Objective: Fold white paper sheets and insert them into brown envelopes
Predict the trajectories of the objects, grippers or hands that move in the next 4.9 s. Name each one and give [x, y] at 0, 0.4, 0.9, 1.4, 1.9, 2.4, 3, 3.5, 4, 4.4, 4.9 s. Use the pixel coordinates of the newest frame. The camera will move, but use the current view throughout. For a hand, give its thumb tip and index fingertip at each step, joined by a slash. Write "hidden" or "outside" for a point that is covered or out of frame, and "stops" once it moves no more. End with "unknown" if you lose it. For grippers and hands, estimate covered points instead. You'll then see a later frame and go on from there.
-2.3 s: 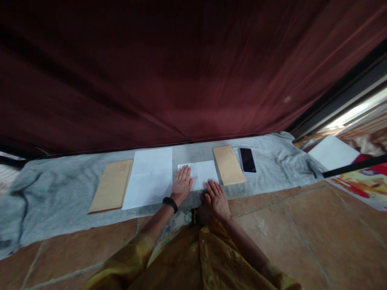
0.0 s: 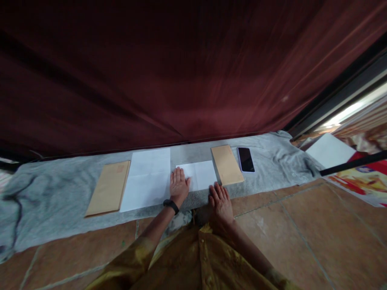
folded white paper sheet: [197, 176] [197, 176] [197, 176] [196, 177] [198, 173] [206, 155] [197, 182] stops
left hand: [188, 179]/[182, 170] [200, 175]/[199, 165] [195, 170]/[196, 162] [197, 166]/[195, 164] [197, 163]/[191, 164] [190, 155]/[183, 156] [181, 182]/[185, 183] [178, 183]/[184, 182] [177, 186]/[184, 186] [201, 181]/[202, 172] [191, 178]/[191, 170]
right hand: [212, 198]/[210, 187] [212, 198]/[211, 186] [212, 198]/[211, 186] [211, 198]/[211, 187] [216, 198]/[217, 186] [210, 176]/[208, 170] [208, 194]/[205, 184] [205, 192]/[201, 180] [211, 192]/[205, 183] [211, 192]/[206, 183] [211, 192]/[203, 184]

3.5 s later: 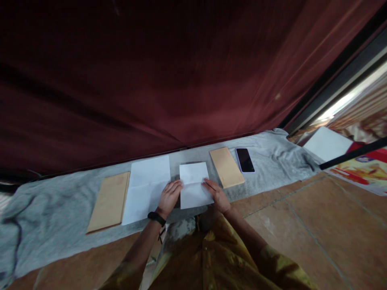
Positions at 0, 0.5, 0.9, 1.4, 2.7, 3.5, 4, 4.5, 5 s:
left hand: [179, 191]/[184, 189] [178, 194]/[185, 193] [202, 186]/[203, 177] [192, 184]/[191, 176] [197, 190]/[196, 179] [194, 201]/[193, 189] [193, 199]/[192, 188] [200, 185]/[200, 175] [196, 186]/[188, 176]
right hand: [207, 197]/[202, 185] [213, 196]/[206, 188] [213, 197]/[207, 187] [212, 196]/[204, 189] [213, 194]/[204, 185] [197, 193]/[193, 186] [202, 194]/[201, 184] [202, 194]/[203, 183] [203, 194]/[203, 182]

